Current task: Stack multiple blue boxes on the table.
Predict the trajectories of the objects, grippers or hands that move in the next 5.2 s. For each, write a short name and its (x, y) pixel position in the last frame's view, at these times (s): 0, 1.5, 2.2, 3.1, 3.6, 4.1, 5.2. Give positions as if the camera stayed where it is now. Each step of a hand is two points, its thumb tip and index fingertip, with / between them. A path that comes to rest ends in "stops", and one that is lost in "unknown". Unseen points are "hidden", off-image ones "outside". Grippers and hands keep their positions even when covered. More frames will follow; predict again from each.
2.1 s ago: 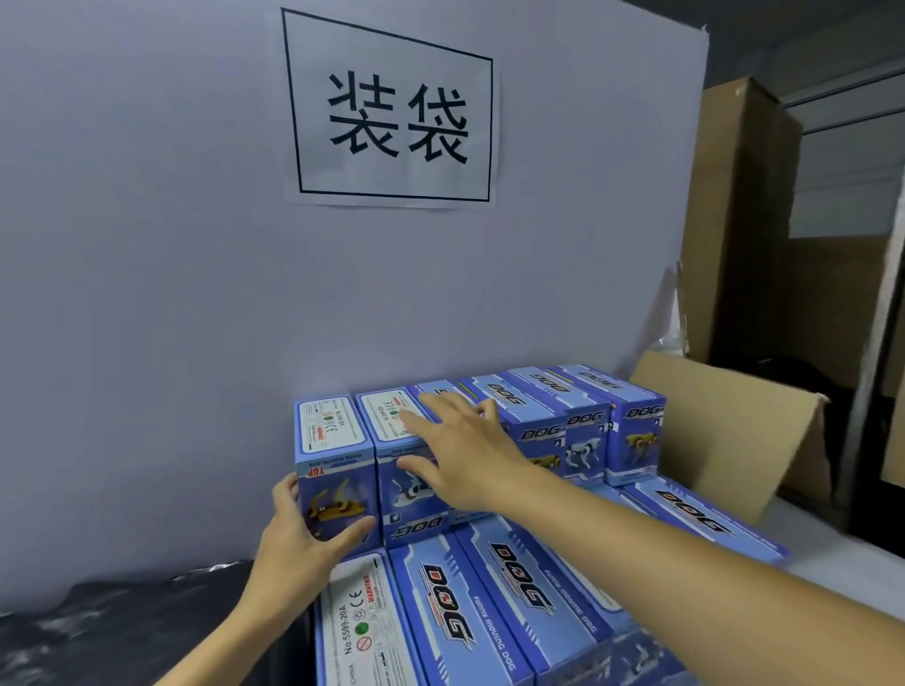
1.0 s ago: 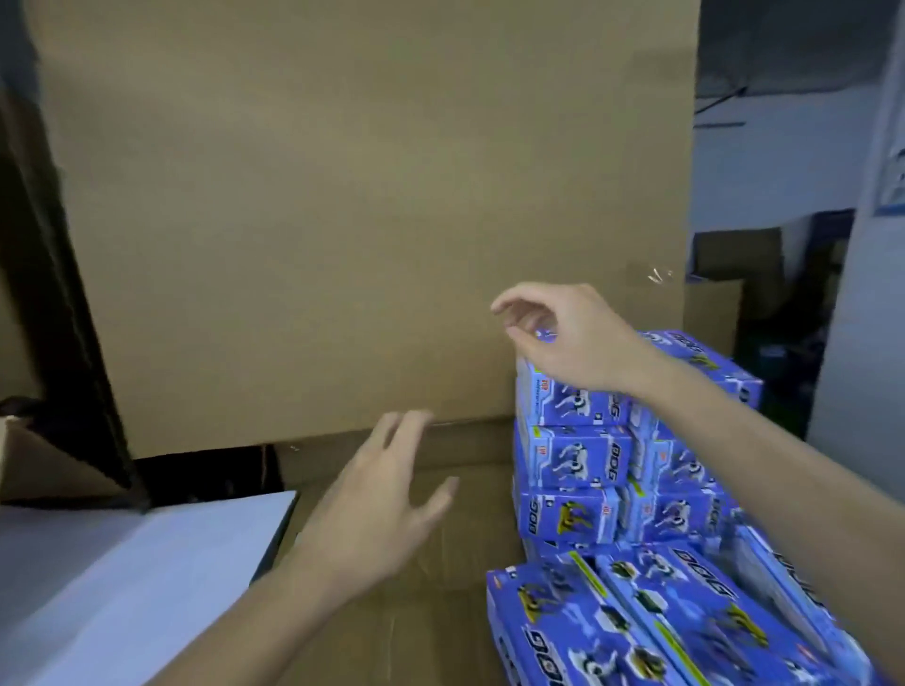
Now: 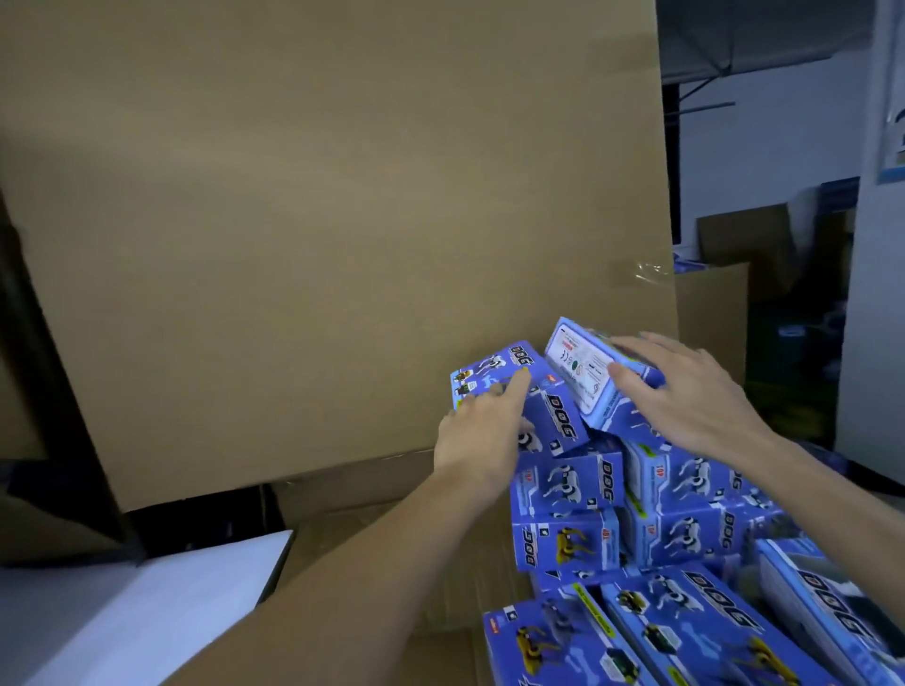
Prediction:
blue DOG toy box: (520, 400) outside outside stops
blue DOG toy box: (601, 379) outside outside stops
blue DOG toy box: (568, 481) hidden hidden (563, 443) (514, 441) (265, 408) hidden
blue DOG toy box: (682, 477) hidden hidden (655, 437) (625, 435) (383, 399) hidden
left hand: (499, 431)/(521, 384) outside outside (563, 491)/(551, 441) (477, 483)/(493, 415) (255, 450)/(246, 408) unknown
right hand: (610, 363)/(610, 340) outside outside/(18, 546) (606, 434)/(615, 407) (612, 408)/(617, 387) (411, 355)/(368, 366) unknown

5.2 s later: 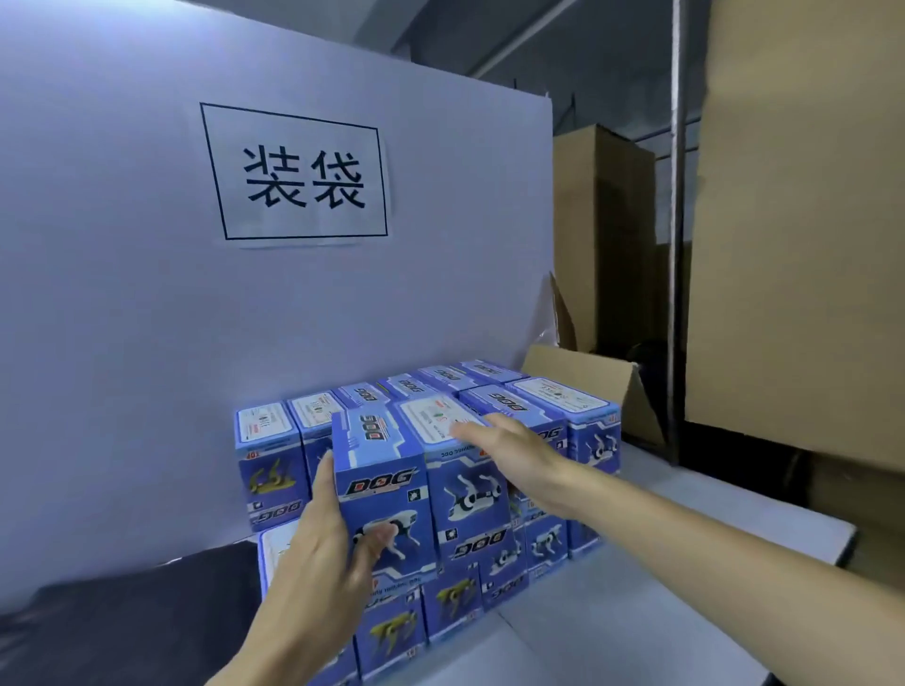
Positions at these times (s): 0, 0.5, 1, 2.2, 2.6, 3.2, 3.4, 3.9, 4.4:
blue DOG toy box: (382, 495) (401, 491) (400, 486) hidden hidden hidden hidden (428, 494) (428, 494)
blue DOG toy box: (455, 474) (466, 477) (470, 475) hidden hidden hidden hidden (478, 457) (478, 457)
blue DOG toy box: outside outside outside outside outside outside outside outside (360, 351)
blue DOG toy box: hidden hidden hidden hidden hidden hidden hidden outside (472, 346)
left hand: (386, 517)/(334, 441) (422, 519)/(386, 461) (421, 509)/(386, 452) outside outside outside outside (838, 444)/(826, 398) (325, 423)/(319, 391)
right hand: (446, 418)/(468, 415) (458, 450)/(439, 439) (481, 492)/(416, 438) outside unknown

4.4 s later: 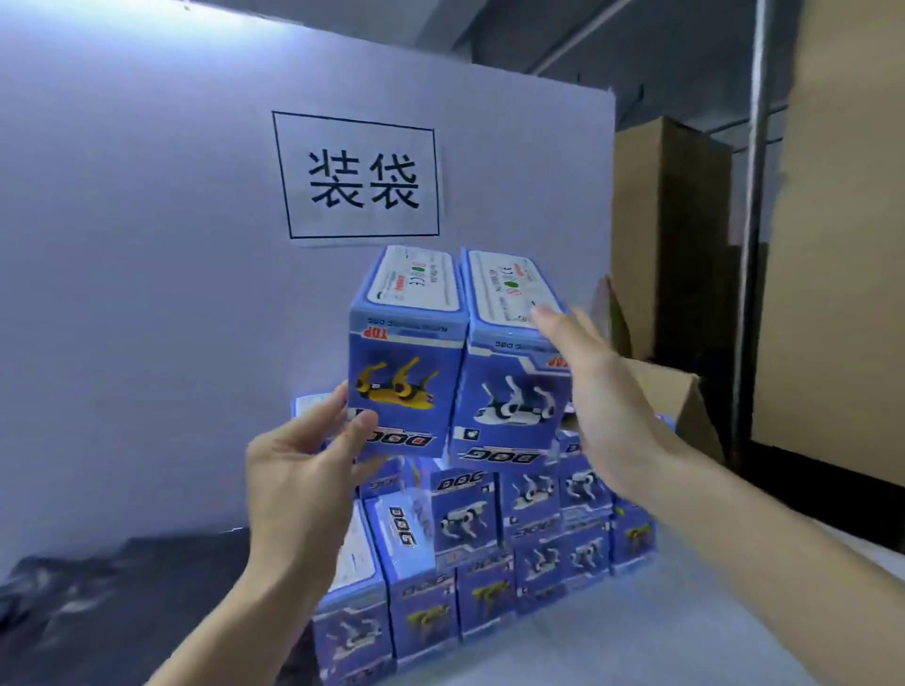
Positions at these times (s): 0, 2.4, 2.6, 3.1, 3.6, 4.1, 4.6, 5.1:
blue DOG toy box: (407, 351) hidden hidden hidden (375, 375) stops
blue DOG toy box: (512, 356) hidden hidden hidden (388, 486) (388, 486) (388, 486) hidden
blue DOG toy box: hidden hidden hidden outside (813, 395) (497, 362) (479, 373) (496, 372)
blue DOG toy box: hidden hidden hidden hidden outside (621, 343) (552, 370) hidden

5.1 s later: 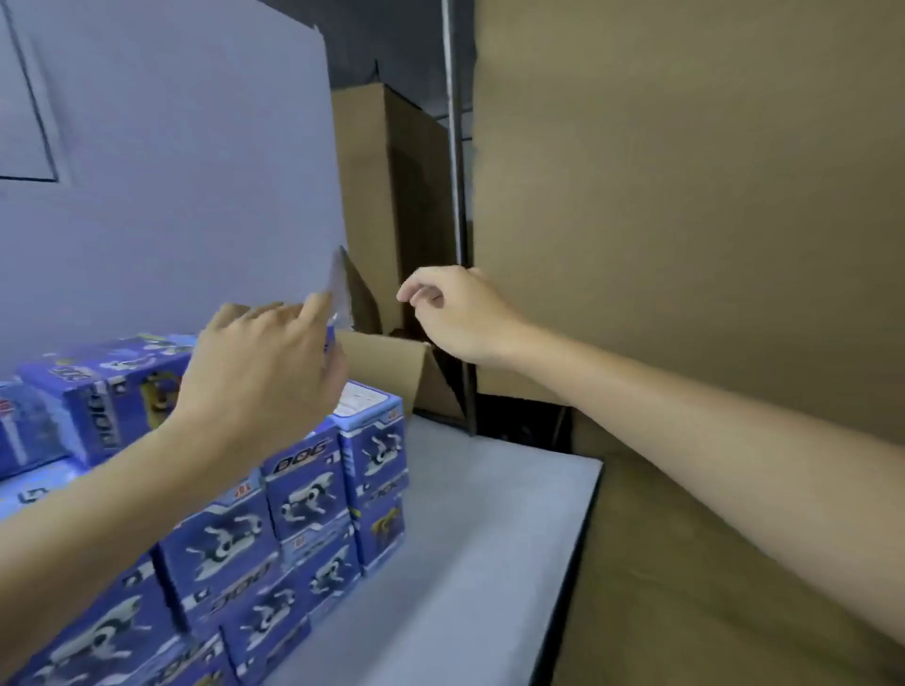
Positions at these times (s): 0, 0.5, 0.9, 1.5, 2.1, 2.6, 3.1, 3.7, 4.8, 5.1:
blue DOG toy box: outside outside outside outside (869, 609) (876, 628) (866, 585) (866, 585) (837, 665) (759, 588)
blue DOG toy box with clear window: hidden hidden hidden hidden hidden outside outside outside outside (903, 470)
left hand: (329, 340)/(312, 326) outside/(899, 444) outside outside (892, 634)/(827, 582) (841, 563)/(803, 507) outside (818, 584)/(869, 526) (791, 533)/(791, 537) (708, 463)/(728, 472)
right hand: (426, 299)/(396, 303) outside outside outside outside outside outside outside outside outside

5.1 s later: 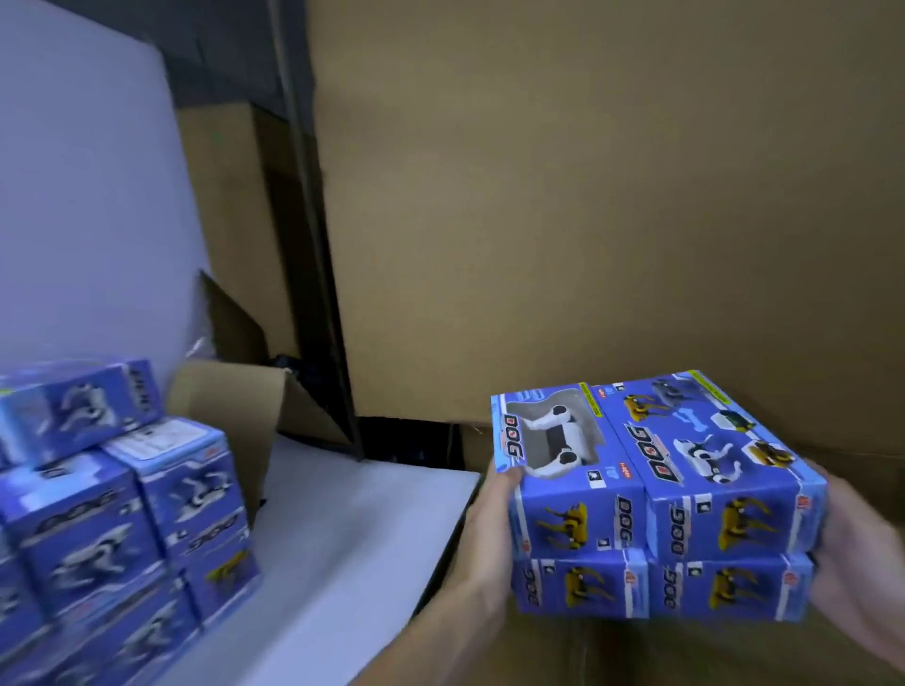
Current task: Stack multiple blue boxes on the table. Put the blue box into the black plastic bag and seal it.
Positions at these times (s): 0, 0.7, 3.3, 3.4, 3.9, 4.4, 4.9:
blue DOG toy box: (580, 586) outside outside stops
blue DOG toy box: (728, 587) outside hidden hidden hidden hidden outside
blue DOG toy box: (710, 464) outside hidden hidden hidden hidden outside
blue DOG toy box with clear window: (566, 470) outside hidden hidden hidden hidden hidden
left hand: (520, 470)/(545, 476) outside unknown
right hand: (829, 461)/(741, 472) (113, 155)/(29, 169) unknown

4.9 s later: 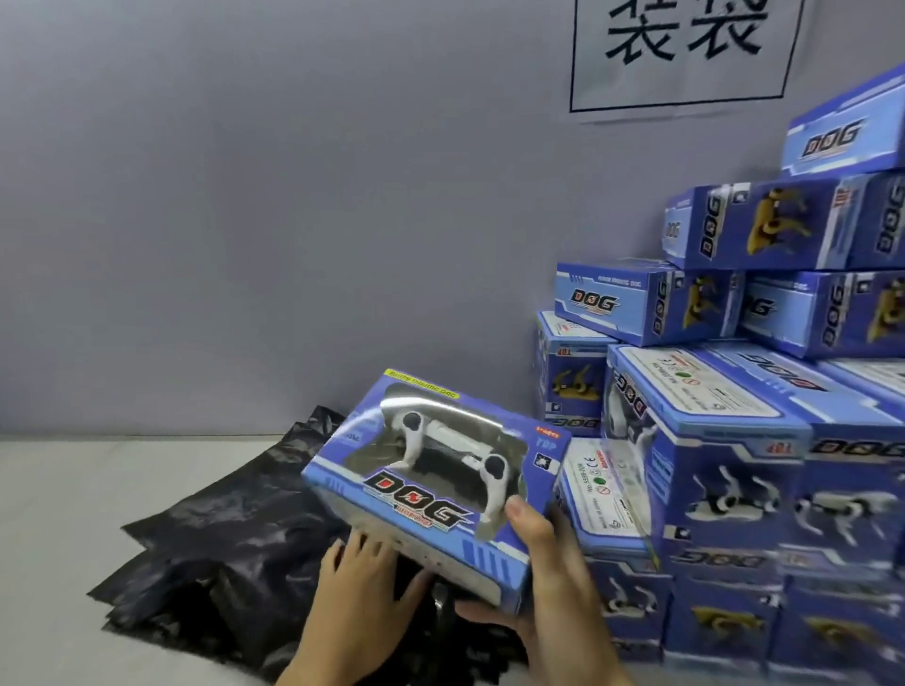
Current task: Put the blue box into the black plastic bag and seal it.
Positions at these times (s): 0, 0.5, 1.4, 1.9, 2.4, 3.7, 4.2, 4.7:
blue DOG toy box with clear window: (438, 481) (426, 520) (447, 503) (409, 569) (418, 588) (460, 549) hidden hidden
black plastic bag: (262, 530) (263, 531) (288, 522) (272, 496) (300, 489) (350, 464) (395, 469) (407, 493)
left hand: (433, 565)/(421, 516) (359, 627)/(394, 528) (360, 603)/(392, 524) (324, 520)/(318, 527) (304, 511)/(314, 501) (346, 476)/(290, 449) (399, 516)/(406, 505) (399, 536)/(401, 525)
right hand: (482, 504)/(495, 480) (489, 529)/(435, 542) (540, 504)/(468, 521) (496, 515)/(447, 538) (463, 567)/(431, 579) (458, 565)/(475, 526) (423, 535)/(404, 514) (434, 579)/(427, 566)

